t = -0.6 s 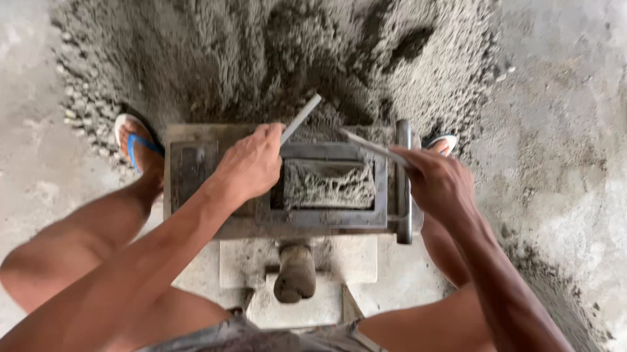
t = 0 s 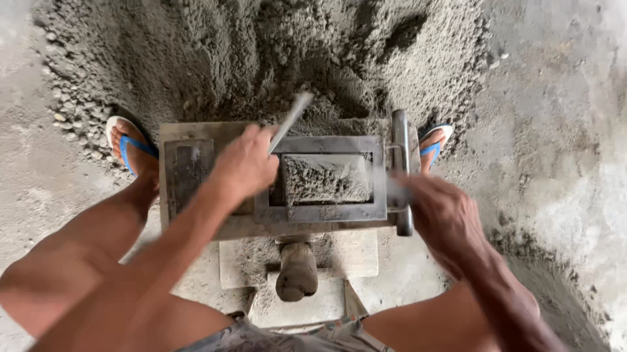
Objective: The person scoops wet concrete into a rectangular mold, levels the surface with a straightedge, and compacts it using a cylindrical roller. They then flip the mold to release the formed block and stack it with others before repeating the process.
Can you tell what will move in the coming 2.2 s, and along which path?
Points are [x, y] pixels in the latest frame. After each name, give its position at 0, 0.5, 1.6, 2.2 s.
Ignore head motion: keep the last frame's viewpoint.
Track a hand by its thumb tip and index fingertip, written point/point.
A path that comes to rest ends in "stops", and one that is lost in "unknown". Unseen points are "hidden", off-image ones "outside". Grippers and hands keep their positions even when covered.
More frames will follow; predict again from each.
narrow-looking metal scoop plate: [289, 122] [219, 141] [279, 69] [279, 69]
wide metal scoop plate: [394, 186] [440, 171] [359, 69] [359, 69]
left hand: [276, 170]/[274, 146] [228, 186]/[235, 163] [231, 152]/[240, 166] [222, 138]/[226, 154]
right hand: [400, 209]/[382, 193] [424, 207]/[426, 210] [400, 164]/[400, 158] [402, 135]/[400, 131]

